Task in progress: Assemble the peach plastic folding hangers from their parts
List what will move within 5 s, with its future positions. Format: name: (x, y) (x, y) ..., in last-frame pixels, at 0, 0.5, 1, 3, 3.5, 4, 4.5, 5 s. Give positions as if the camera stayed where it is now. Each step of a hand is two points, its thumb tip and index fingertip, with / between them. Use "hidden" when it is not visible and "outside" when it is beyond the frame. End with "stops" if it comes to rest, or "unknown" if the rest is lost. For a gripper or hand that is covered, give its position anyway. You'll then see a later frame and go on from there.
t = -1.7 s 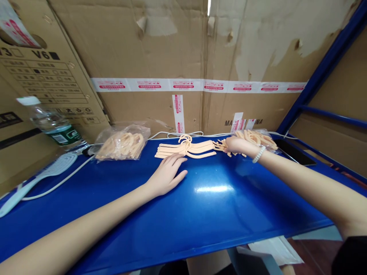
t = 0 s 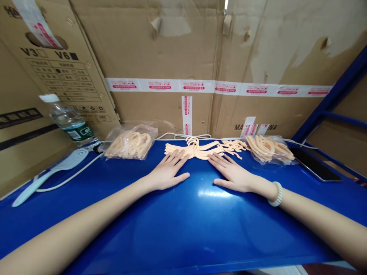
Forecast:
left hand: (189, 174)/(189, 156) (186, 172)/(189, 156) (180, 167)/(185, 159) (179, 168)/(186, 162) (179, 168)/(185, 161) (180, 167)/(184, 158) stops
right hand: (212, 183)/(207, 159) (220, 171)/(216, 155) (239, 155)/(234, 154) unknown

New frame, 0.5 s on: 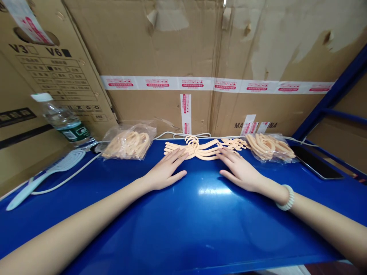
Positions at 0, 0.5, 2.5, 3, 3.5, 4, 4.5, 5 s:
left hand: (186, 172)/(189, 155) (180, 167)/(184, 159) (178, 168)/(185, 161) (179, 168)/(184, 161) (179, 167)/(184, 158) (180, 167)/(185, 160) (180, 166)/(187, 160) (181, 166)/(186, 165)
right hand: (220, 170)/(216, 155) (239, 154)/(235, 153) unknown

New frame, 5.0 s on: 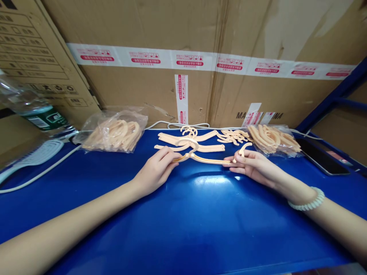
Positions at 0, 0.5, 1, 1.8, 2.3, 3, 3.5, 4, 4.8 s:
peach folding hanger: (191, 155) (193, 159) (194, 154) (186, 166) stops
peach hanger end hook: (244, 149) (241, 150) (246, 151) (242, 164) (240, 171) (240, 171) (242, 170) (240, 171) (238, 169)
left hand: (176, 161)/(182, 159) (177, 162)/(184, 160) (177, 164)/(184, 160) (166, 171)/(164, 173) (157, 167)/(157, 167) (159, 148)/(156, 159) (158, 150)/(163, 152) (162, 157)/(161, 160) (158, 155)/(158, 155)
right hand: (233, 157)/(237, 159) (232, 161)/(234, 162) (229, 163)/(236, 164) (245, 163)/(240, 161) (243, 171)/(242, 169) (240, 167)/(243, 168) (240, 161)/(240, 162) (241, 168)/(240, 166) (238, 169)/(243, 167)

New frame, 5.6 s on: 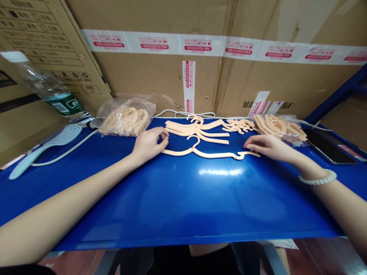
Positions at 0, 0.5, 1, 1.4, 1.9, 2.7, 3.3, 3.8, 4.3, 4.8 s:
peach folding hanger: (197, 134) (197, 134) (197, 134) (197, 134) (197, 134) (197, 134) (198, 133) (200, 129) (198, 131) (197, 126)
left hand: (167, 138)/(168, 138) (166, 138)/(168, 137) (168, 137)/(168, 140) (166, 137)/(170, 138) (164, 138)/(170, 138) (166, 137)/(169, 140) (165, 138)/(168, 143) (172, 139)/(177, 130) (175, 141)/(181, 132) (181, 141)/(187, 130)
right hand: (245, 147)/(246, 150) (245, 147)/(246, 150) (244, 147)/(245, 150) (244, 147)/(245, 150) (244, 147)/(245, 150) (241, 145)/(237, 140) (231, 154)/(221, 147) (238, 147)/(227, 140) (240, 146)/(230, 137) (247, 142)/(243, 129)

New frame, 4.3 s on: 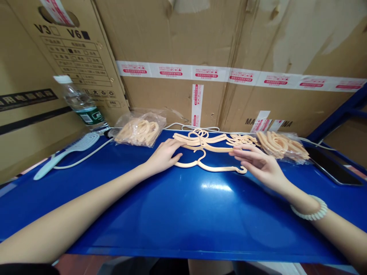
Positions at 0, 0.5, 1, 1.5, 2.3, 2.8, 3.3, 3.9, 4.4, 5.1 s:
peach folding hanger: (203, 144) (202, 140) (202, 143) (202, 145) (202, 144) (202, 145) (204, 149) (206, 153) (206, 151) (206, 146)
peach hanger end hook: hidden hidden hidden (248, 148) (249, 151) (251, 137) (253, 148) (248, 152) (252, 149) (265, 145)
left hand: (181, 153)/(186, 145) (187, 154)/(193, 144) (185, 154)/(191, 152) (184, 155)/(190, 153) (184, 154)/(190, 153) (184, 155)/(190, 153) (185, 156)/(192, 155) (185, 157)/(193, 156) (185, 157)/(192, 156) (189, 158)/(193, 153)
right hand: (241, 161)/(232, 153) (248, 158)/(244, 146) (251, 150)/(246, 142) (249, 151)/(243, 150) (252, 149)/(254, 144) (248, 152)/(252, 148) (244, 155)/(246, 157) (241, 159)/(243, 163) (241, 158)/(245, 161) (250, 151)/(249, 147)

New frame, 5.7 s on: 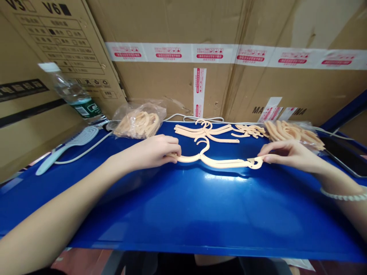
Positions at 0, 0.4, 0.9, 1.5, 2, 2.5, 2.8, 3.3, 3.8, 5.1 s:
peach hanger end hook: (258, 161) (255, 168) (255, 169) (256, 166) (256, 165) (257, 166) (257, 166) (261, 167) stops
left hand: (178, 157)/(177, 159) (178, 160)/(175, 162) (175, 162)/(180, 155) (182, 157)/(180, 155) (180, 158)/(177, 158) (178, 158)/(177, 155) (176, 160)/(178, 155) (183, 159)/(184, 151) (178, 158)/(178, 154) (177, 163)/(181, 154)
right hand: (263, 160)/(259, 158) (258, 167)/(259, 166) (255, 172)/(248, 158) (257, 168)/(257, 161) (256, 168)/(256, 161) (259, 162)/(256, 160) (259, 162)/(257, 161) (260, 154)/(258, 154) (259, 154)/(258, 154) (258, 157)/(257, 154)

